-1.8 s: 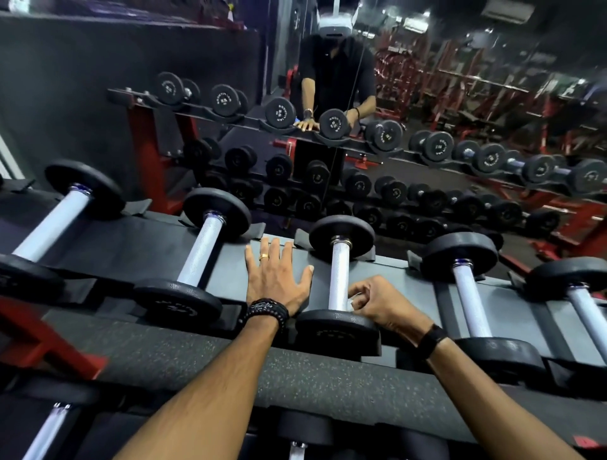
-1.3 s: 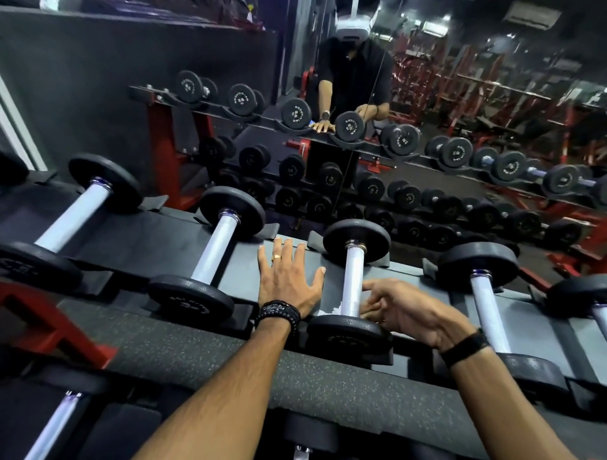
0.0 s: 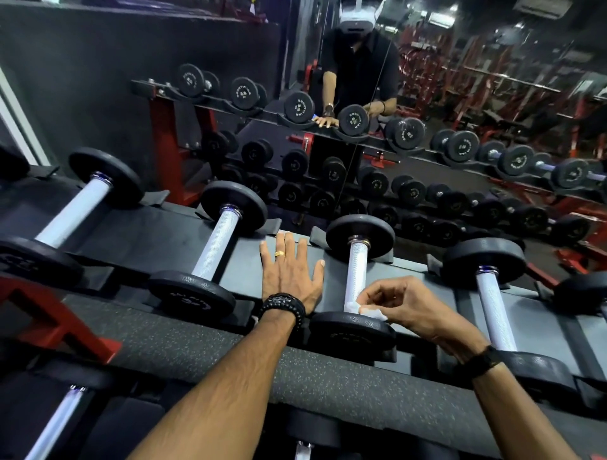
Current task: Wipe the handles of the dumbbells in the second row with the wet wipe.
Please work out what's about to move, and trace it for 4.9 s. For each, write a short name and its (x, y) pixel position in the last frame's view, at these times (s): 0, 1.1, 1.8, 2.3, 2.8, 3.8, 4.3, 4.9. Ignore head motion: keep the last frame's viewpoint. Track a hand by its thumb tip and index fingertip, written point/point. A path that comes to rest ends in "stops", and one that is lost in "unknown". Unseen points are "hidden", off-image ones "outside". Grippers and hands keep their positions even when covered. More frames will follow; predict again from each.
white wet wipe: (366, 311) (362, 296) (368, 286) (368, 310) (343, 304) (355, 298) (348, 304) (363, 247)
right hand: (360, 315)/(359, 309) (359, 290)/(364, 294) (362, 280)/(362, 279) (364, 311)/(353, 306) (369, 293)/(359, 300) (350, 305)/(368, 282) (354, 307)/(358, 302) (372, 246)/(374, 248)

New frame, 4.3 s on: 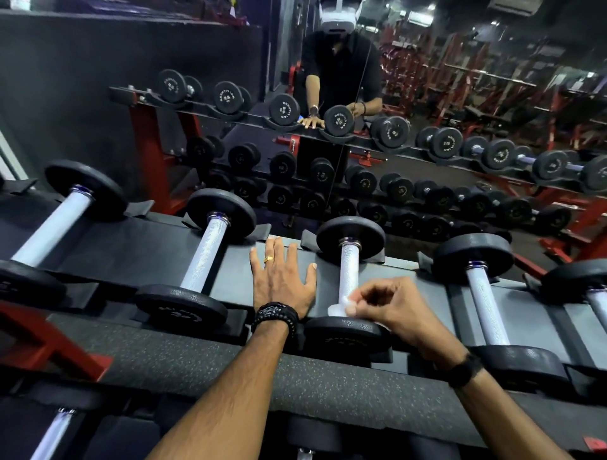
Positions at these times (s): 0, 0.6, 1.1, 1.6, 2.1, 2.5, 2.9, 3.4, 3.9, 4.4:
white wet wipe: (341, 307) (354, 249) (354, 249) (350, 252) (343, 244) (351, 245) (353, 249) (364, 269) (379, 281) (375, 282)
left hand: (311, 262)/(291, 241) (311, 263)/(291, 242) (311, 262)/(291, 242) (312, 262)/(292, 240) (312, 261)/(291, 239) (311, 262)/(291, 240) (311, 262)/(291, 240) (313, 264)/(292, 242) (321, 277)/(292, 243) (331, 302)/(326, 284)
right hand: (348, 310)/(351, 305) (363, 247)/(365, 249) (362, 246)/(361, 251) (354, 271)/(346, 263) (320, 254)/(332, 259) (333, 241)/(367, 267) (356, 244)/(346, 253) (360, 265)/(368, 283) (376, 274)/(373, 291) (378, 282)/(376, 291)

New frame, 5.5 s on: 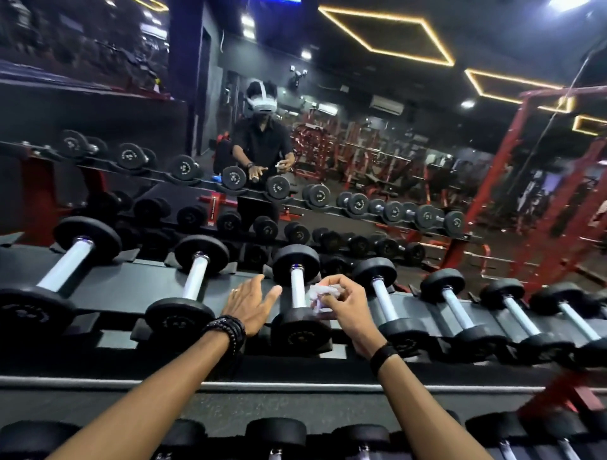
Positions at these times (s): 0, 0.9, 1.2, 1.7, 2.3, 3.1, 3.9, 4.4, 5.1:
white wet wipe: (323, 297) (301, 308) (289, 312) hidden hidden hidden hidden hidden (295, 272)
right hand: (321, 298)/(320, 293) (302, 311)/(306, 310) (288, 314)/(314, 306) (295, 315)/(310, 313) (311, 320)/(310, 316) (301, 279)/(299, 301) (300, 277)/(293, 304) (283, 313)/(280, 310) (298, 273)/(299, 272)

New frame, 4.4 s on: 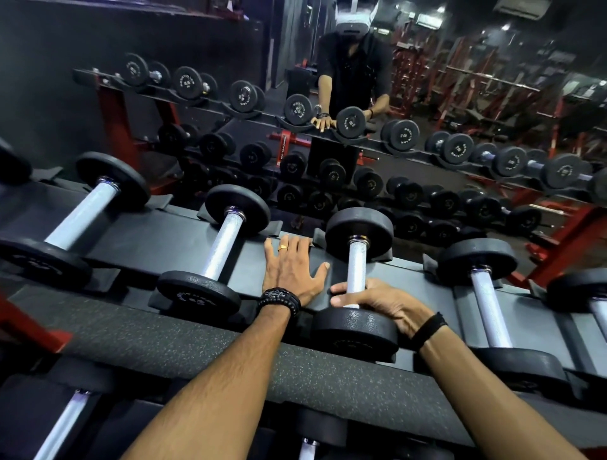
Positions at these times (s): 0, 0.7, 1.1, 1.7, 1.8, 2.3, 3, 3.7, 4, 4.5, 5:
white wet wipe: hidden (356, 249) (371, 277) (365, 269) (370, 258) (345, 261) (348, 285) (356, 297) (351, 243) (369, 249) (371, 249)
right hand: (331, 306)/(330, 296) (361, 249)/(361, 249) (368, 288)/(368, 277) (365, 274)/(364, 267) (365, 268)/(360, 261) (369, 277)/(341, 266) (332, 310)/(333, 302) (352, 306)/(379, 301) (355, 240)/(368, 247) (365, 257)/(366, 260) (363, 265)/(358, 257)

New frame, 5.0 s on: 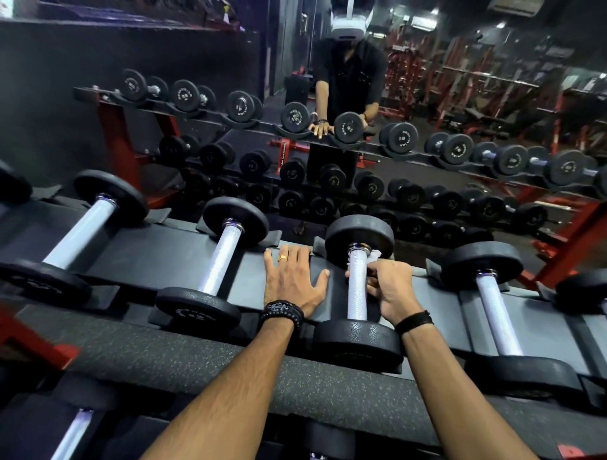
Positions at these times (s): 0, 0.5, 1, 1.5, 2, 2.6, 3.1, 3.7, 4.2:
white wet wipe: (373, 256) (344, 248) (352, 247) (368, 250) (365, 254) (414, 278) (572, 406) outside outside
left hand: (326, 269)/(308, 254) (325, 269)/(307, 254) (325, 268)/(308, 254) (326, 268)/(307, 253) (326, 269)/(308, 254) (329, 271)/(308, 257) (344, 291)/(336, 292) outside/(522, 393) outside/(553, 368)
right hand: (365, 273)/(359, 265) (331, 258)/(340, 256) (344, 246)/(373, 271) (360, 248)/(353, 259) (366, 260)/(350, 267) (410, 275)/(415, 274) (578, 395)/outside outside outside

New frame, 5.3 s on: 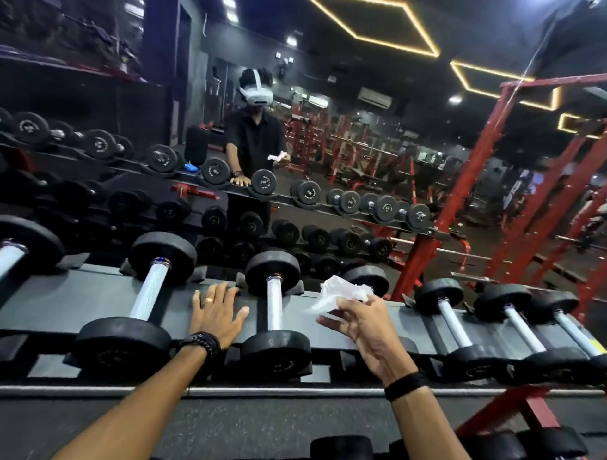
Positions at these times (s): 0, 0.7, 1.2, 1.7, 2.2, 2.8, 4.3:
white wet wipe: (339, 294) (330, 315) (320, 328) (296, 313) (279, 328) (282, 331) (260, 332)
left hand: (246, 303)/(234, 288) (249, 294)/(232, 292) (251, 293)/(233, 292) stops
right hand: (338, 302)/(333, 292) (329, 317)/(326, 312) (327, 325)/(326, 319) (299, 308)/(301, 294) (272, 335)/(290, 328) (282, 345)/(287, 341) (260, 302)/(257, 318)

